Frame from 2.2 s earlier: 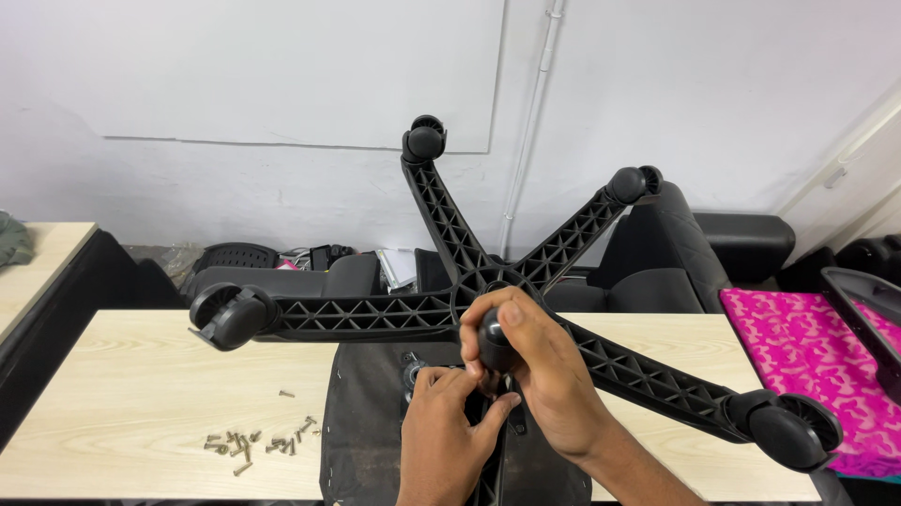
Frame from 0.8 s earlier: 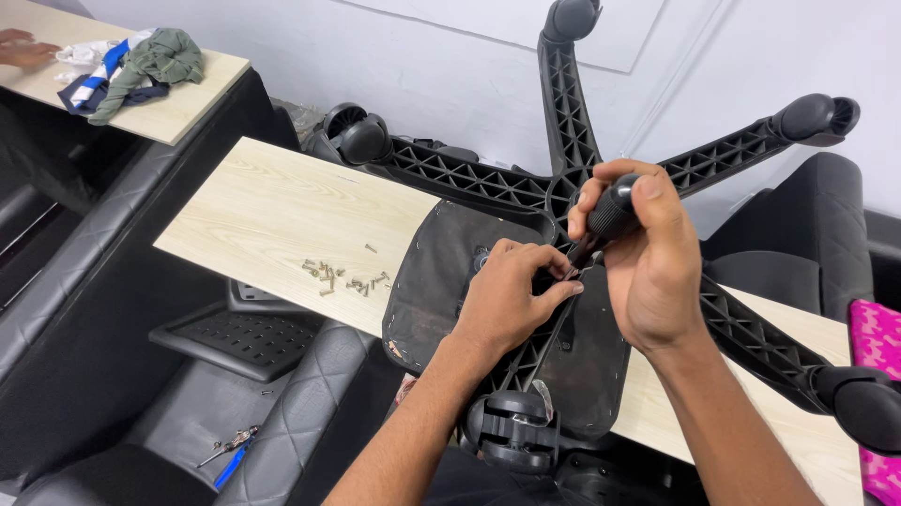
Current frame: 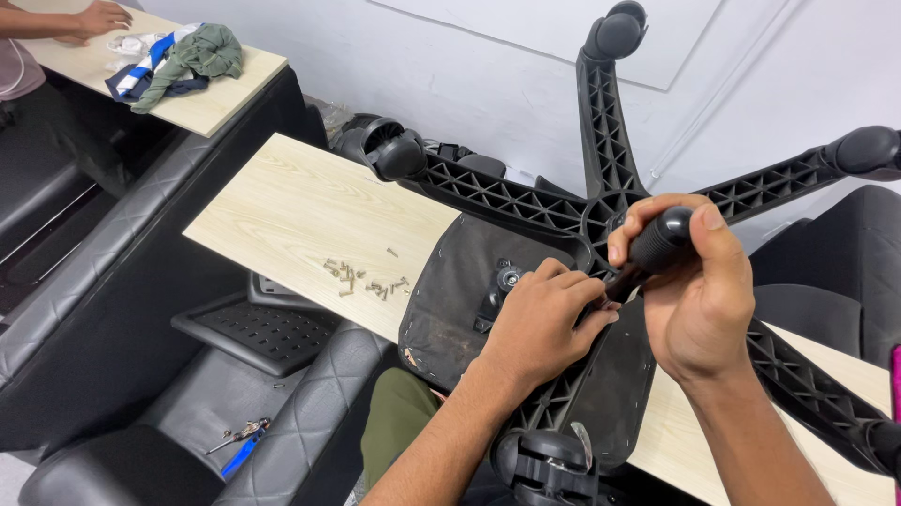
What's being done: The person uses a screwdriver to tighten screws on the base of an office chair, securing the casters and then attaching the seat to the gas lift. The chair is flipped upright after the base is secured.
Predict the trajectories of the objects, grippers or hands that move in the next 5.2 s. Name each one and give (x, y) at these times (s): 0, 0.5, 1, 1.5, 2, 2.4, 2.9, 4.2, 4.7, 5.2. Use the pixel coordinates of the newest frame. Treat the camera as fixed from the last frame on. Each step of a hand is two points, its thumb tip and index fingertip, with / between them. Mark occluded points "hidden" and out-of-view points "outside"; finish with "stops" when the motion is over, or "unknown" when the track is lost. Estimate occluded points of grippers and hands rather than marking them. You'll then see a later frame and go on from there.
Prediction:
black-handled screwdriver: (652, 250) (655, 257) (663, 253) (666, 255) (660, 255) (663, 257) (655, 257) (633, 261) (637, 261) (644, 262)
right hand: (709, 212)/(649, 222) (711, 215)/(665, 220) (716, 215)/(666, 219) (722, 216)/(672, 207) (711, 219)/(668, 215) (715, 217)/(670, 210) (697, 225)/(675, 210) (695, 234)/(631, 225) (698, 235)/(634, 219) (696, 235)/(656, 214)

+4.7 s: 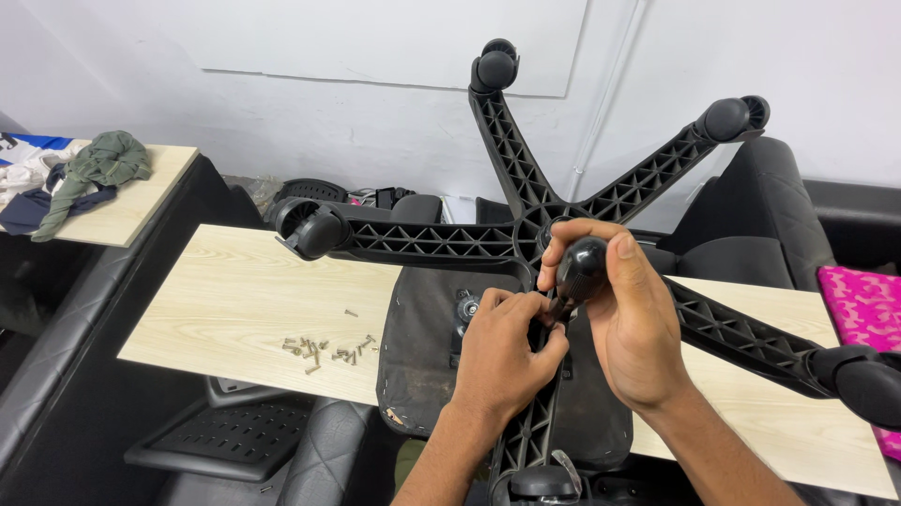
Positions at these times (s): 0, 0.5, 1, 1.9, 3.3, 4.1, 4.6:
black-handled screwdriver: (577, 275) (583, 275) (581, 275) (583, 270) (663, 241) (672, 239) (614, 251)
left hand: (560, 332)/(550, 316) (563, 330)/(550, 319) (560, 333)/(548, 322) (574, 329)/(548, 325) (637, 287)/(626, 284) (633, 288)/(616, 283) (584, 305)/(575, 288)
right hand: (620, 241)/(563, 237) (618, 242)/(581, 229) (632, 234)/(568, 240) (623, 235)/(581, 232) (692, 207)/(676, 210) (721, 201)/(667, 211) (638, 225)/(618, 224)

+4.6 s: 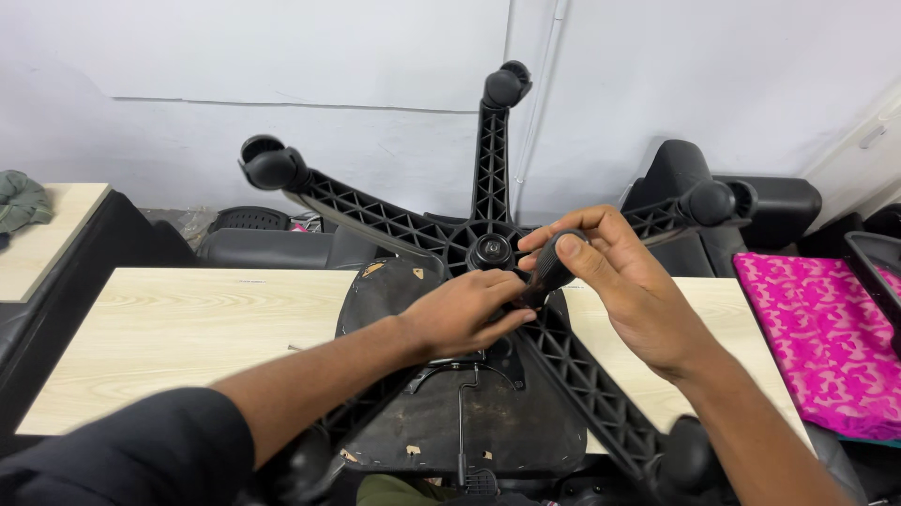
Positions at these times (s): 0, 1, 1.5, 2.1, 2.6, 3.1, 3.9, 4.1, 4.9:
black-handled screwdriver: (550, 267) (548, 254) (544, 252) (522, 258) (518, 248) (522, 247) (520, 249) (522, 250) (529, 246)
left hand: (530, 321)/(521, 304) (530, 311)/(516, 299) (529, 315)/(513, 296) (528, 312)/(513, 299) (521, 316)/(504, 307) (525, 314)/(506, 297) (514, 312)/(506, 297) (514, 312)/(503, 301) (521, 310)/(504, 301)
right hand: (569, 241)/(552, 239) (580, 222)/(541, 220) (570, 219)/(529, 227) (545, 223)/(517, 231) (539, 222)/(510, 227) (552, 210)/(511, 225) (543, 219)/(509, 227) (537, 222)/(508, 225) (533, 222)/(528, 210)

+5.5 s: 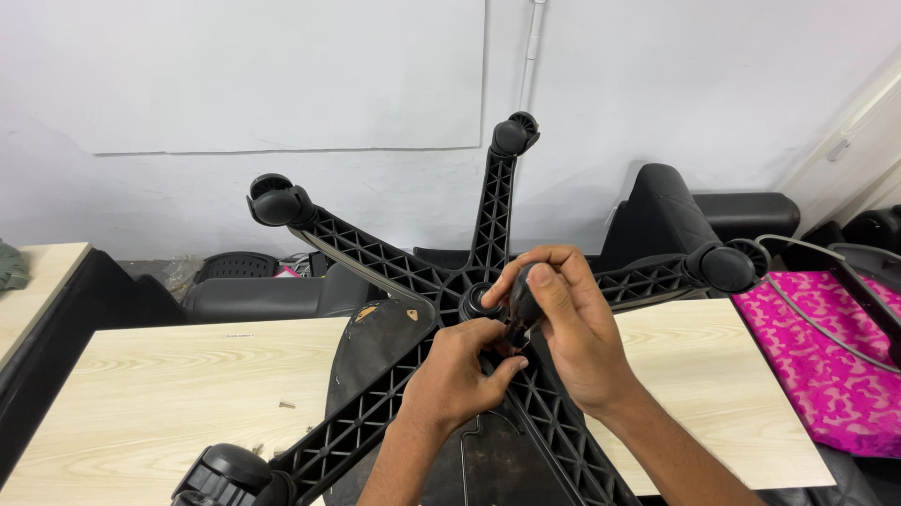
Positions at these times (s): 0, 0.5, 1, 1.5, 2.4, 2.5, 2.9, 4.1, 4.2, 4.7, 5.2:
right hand: (542, 269)/(517, 270) (560, 263)/(518, 275) (553, 265)/(505, 273) (546, 269)/(509, 272) (550, 268)/(511, 267) (554, 265)/(518, 264) (554, 268)/(521, 257) (565, 254)/(512, 255) (555, 260)/(516, 257) (540, 275)/(520, 254) (530, 277)/(523, 256)

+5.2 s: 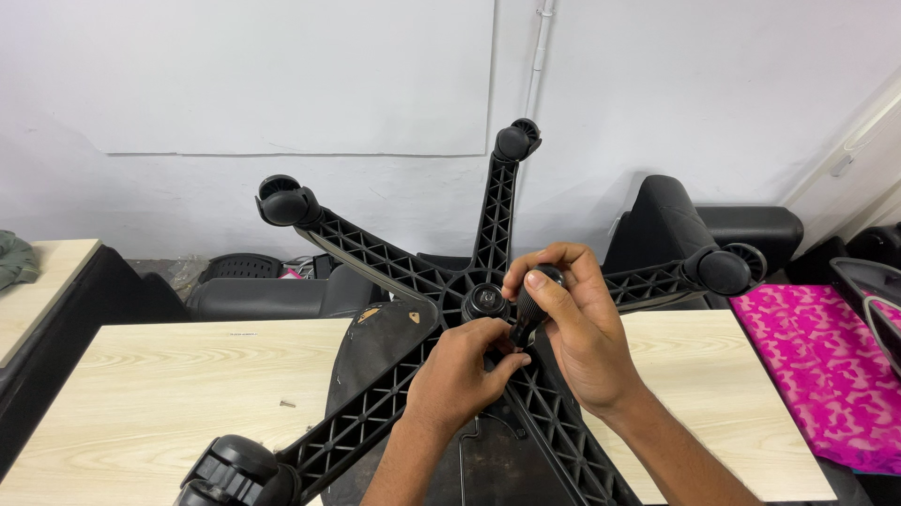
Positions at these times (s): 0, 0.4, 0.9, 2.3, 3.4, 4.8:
black-handled screwdriver: (531, 305) (526, 296) (524, 298) (531, 304) (576, 244) (538, 257)
left hand: (529, 363)/(514, 346) (529, 363)/(513, 343) (527, 360)/(512, 340) (530, 364)/(514, 346) (535, 306)/(527, 291) (530, 313)/(516, 307)
right hand: (534, 280)/(528, 259) (539, 274)/(522, 252) (543, 278)/(510, 264) (550, 268)/(526, 269) (611, 205)/(586, 197) (559, 228)/(533, 224)

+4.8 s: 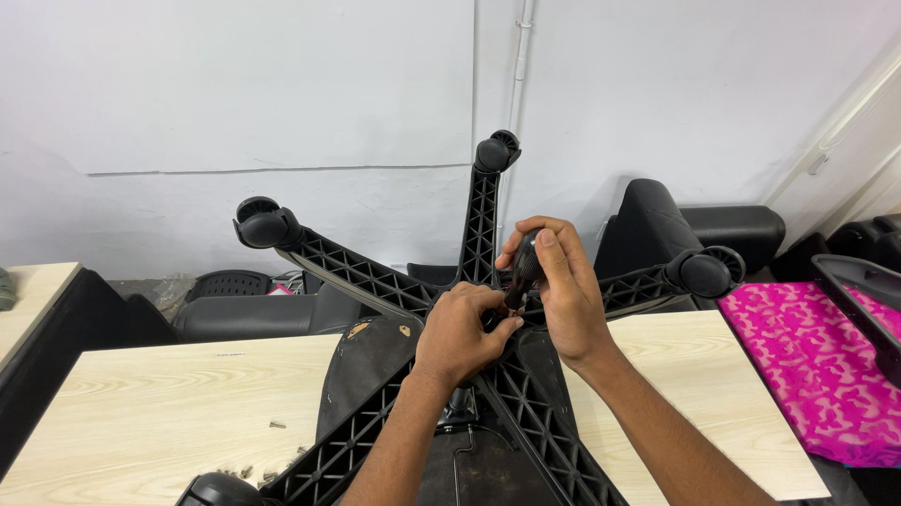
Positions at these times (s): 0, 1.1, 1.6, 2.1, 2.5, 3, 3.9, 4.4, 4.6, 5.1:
right hand: (545, 236)/(518, 233) (535, 239)/(528, 216) (531, 241)/(517, 220) (531, 241)/(519, 227) (543, 234)/(517, 224) (538, 235)/(522, 219) (523, 240)/(510, 223) (536, 235)/(519, 217) (543, 231)/(525, 216) (552, 228)/(532, 218)

